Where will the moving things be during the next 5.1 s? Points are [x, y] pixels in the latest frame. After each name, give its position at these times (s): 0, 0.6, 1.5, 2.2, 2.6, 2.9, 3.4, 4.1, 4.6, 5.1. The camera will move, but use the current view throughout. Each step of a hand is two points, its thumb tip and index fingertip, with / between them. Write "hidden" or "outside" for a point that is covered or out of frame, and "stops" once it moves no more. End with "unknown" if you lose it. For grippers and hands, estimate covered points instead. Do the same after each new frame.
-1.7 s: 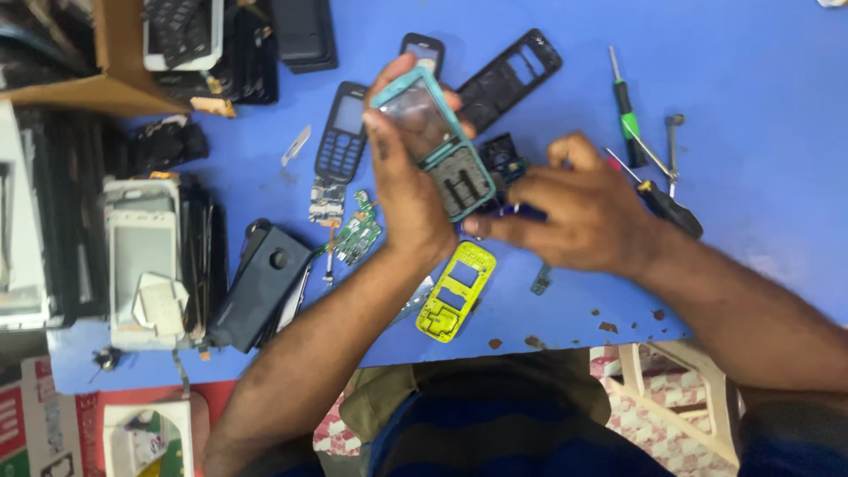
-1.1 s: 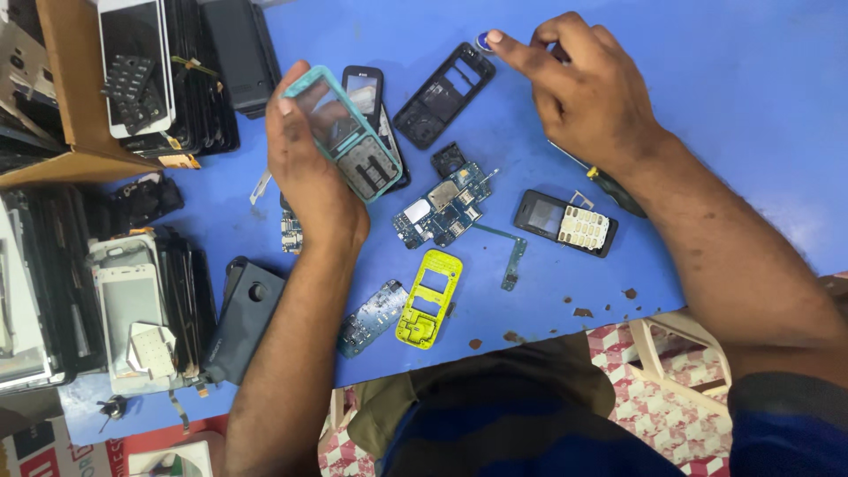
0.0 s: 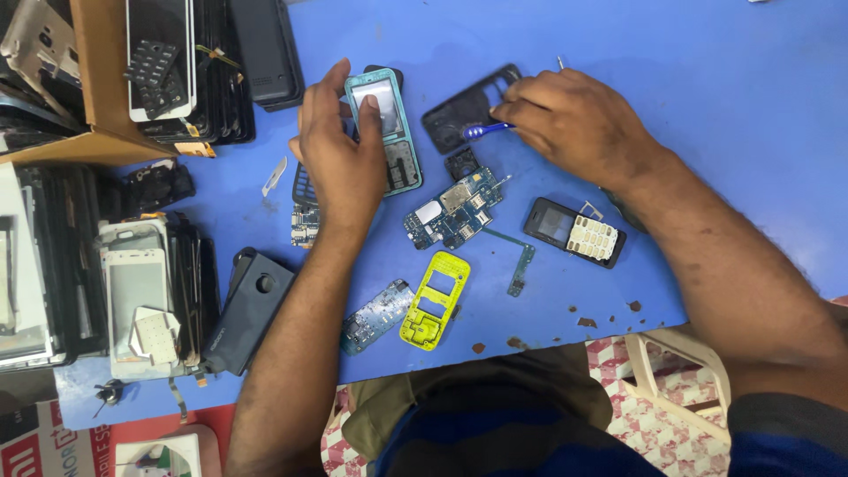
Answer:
teal phone front cover: [384, 133] [395, 118] stops
blue and white toothbrush: [504, 127] [532, 116] [544, 131] [557, 85] [587, 66] [575, 83] [566, 91] [546, 91] [572, 62] [553, 112]
black phone housing frame: [470, 109] [489, 80] [468, 113] [481, 112] [480, 117] [475, 114] [467, 115] [456, 114] [457, 122] [439, 102]
left hand: [369, 105]/[343, 63] [379, 92]/[358, 57] [392, 115]/[449, 86] [431, 131]/[464, 88] [428, 128]/[458, 91] [422, 127]/[451, 89] [421, 129]/[443, 89] [413, 128]/[431, 89] [421, 132]/[438, 105] [386, 120]/[401, 84]
right hand: [512, 132]/[496, 115] [533, 112]/[532, 96] [513, 161]/[524, 83] [540, 91]/[510, 64] [582, 73]/[552, 47] [573, 92]/[537, 72] [563, 101]/[527, 78] [565, 106]/[535, 88] [580, 86]/[554, 55] [544, 118]/[514, 103]

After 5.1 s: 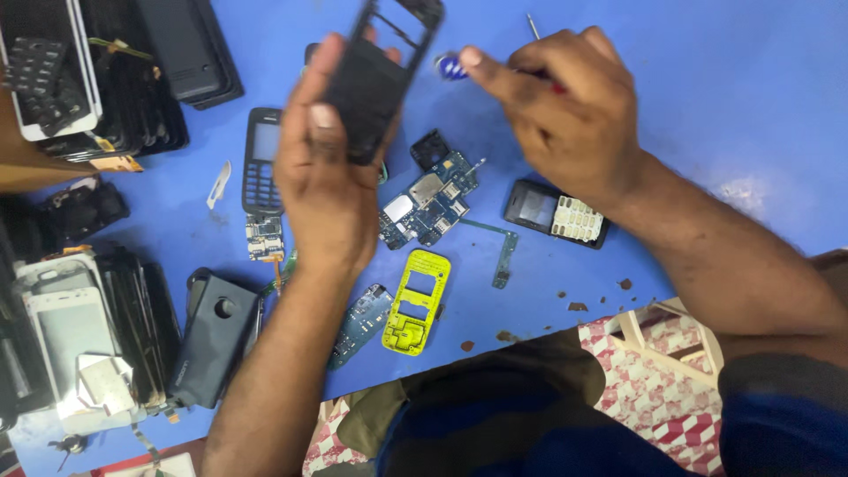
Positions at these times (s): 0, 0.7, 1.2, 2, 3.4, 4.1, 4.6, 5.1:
blue and white toothbrush: [517, 74] [543, 48] outside [519, 53] [515, 55] [532, 7] [524, 50] [521, 54]
black phone housing frame: [378, 74] [413, 74] [420, 89] [398, 83] [409, 98] [365, 85] [398, 98] [414, 104]
left hand: [311, 106]/[328, 53] [343, 128]/[370, 63] [358, 129]/[381, 67] [352, 124]/[368, 72] [350, 117]/[373, 69] [302, 110]/[323, 62] [342, 124]/[364, 73] [356, 124]/[378, 79]
right hand: [507, 80]/[469, 68] [536, 59]/[490, 30] [570, 28]/outside [530, 61]/[480, 43] [523, 61]/[477, 53] [571, 26]/outside [539, 57]/[483, 53] [526, 63]/[488, 61]

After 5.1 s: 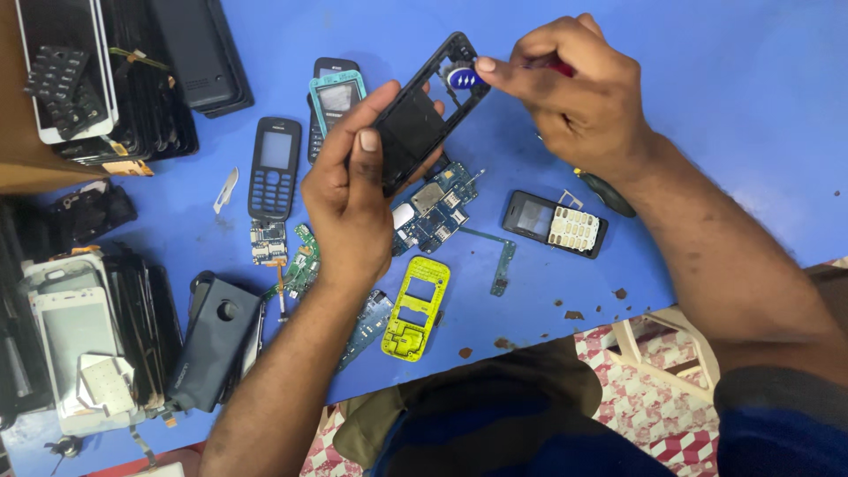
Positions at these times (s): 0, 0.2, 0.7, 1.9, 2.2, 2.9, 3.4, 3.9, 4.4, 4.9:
blue and white toothbrush: [525, 69] [538, 61] [555, 14] [464, 145] [514, 71] [529, 69] [469, 142] [455, 166] [458, 164] [472, 144]
black phone housing frame: [423, 114] [423, 114] [410, 110] [443, 81] [445, 87] [455, 100] [427, 94] [396, 94] [377, 89] [384, 94]
left hand: [367, 131]/[389, 90] [364, 132]/[385, 89] [354, 125]/[373, 81] [374, 136]/[396, 76] [388, 135]/[411, 73] [404, 144]/[424, 91] [355, 128]/[404, 93] [357, 128]/[392, 105] [353, 132]/[381, 106] [357, 137]/[377, 118]
right hand: [529, 78]/[493, 75] [541, 70]/[498, 72] [563, 25]/[531, 6] [478, 163]/[435, 159] [496, 91]/[458, 73] [513, 82]/[476, 68] [467, 151]/[417, 142] [457, 188]/[406, 182] [453, 187]/[410, 177] [462, 158]/[427, 157]

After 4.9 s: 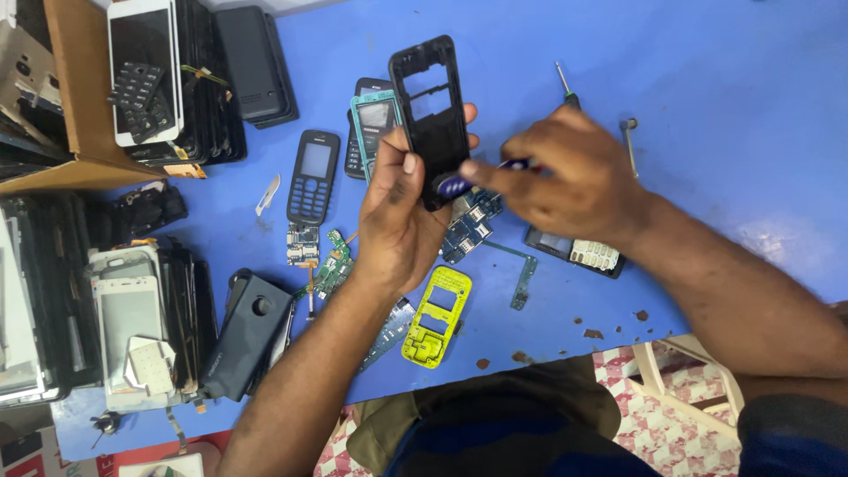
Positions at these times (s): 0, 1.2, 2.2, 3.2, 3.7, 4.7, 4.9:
blue and white toothbrush: [509, 167] [580, 97] [568, 98] [604, 103] [554, 116] stops
black phone housing frame: [433, 121] [460, 141] [484, 161] [423, 148] [429, 152] [469, 160] [471, 158]
left hand: [407, 157]/[424, 141] [424, 160]/[446, 143] [458, 165]/[484, 139] [422, 143]/[425, 125] [415, 152]/[423, 133] [447, 175]/[458, 144] [454, 179]/[465, 147]
right hand: [498, 180]/[467, 177] [536, 114]/[522, 102] [561, 117]/[518, 115] [592, 104]/[569, 126] [554, 132]/[520, 145] [550, 127]/[513, 117] [545, 123]/[511, 115]

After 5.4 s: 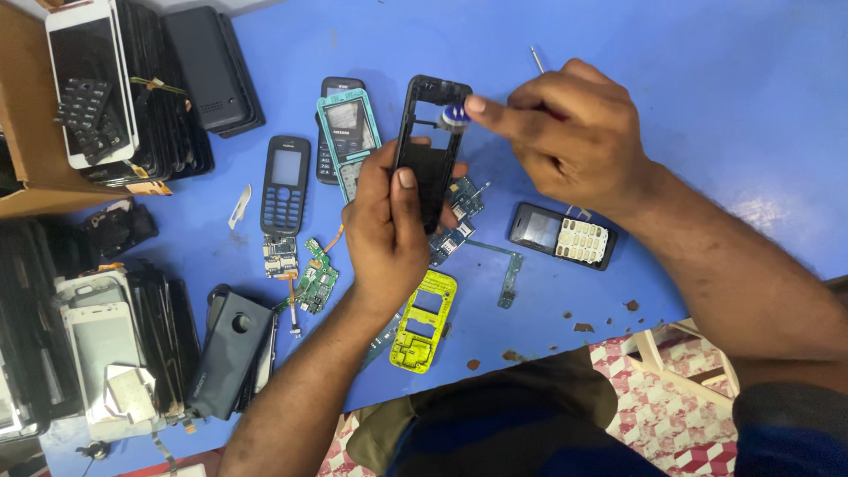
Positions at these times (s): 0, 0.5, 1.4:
blue and white toothbrush: [509, 113] [517, 107] [540, 89]
right hand: [518, 114]/[478, 107] [514, 111]/[470, 104] [525, 95]/[486, 88]

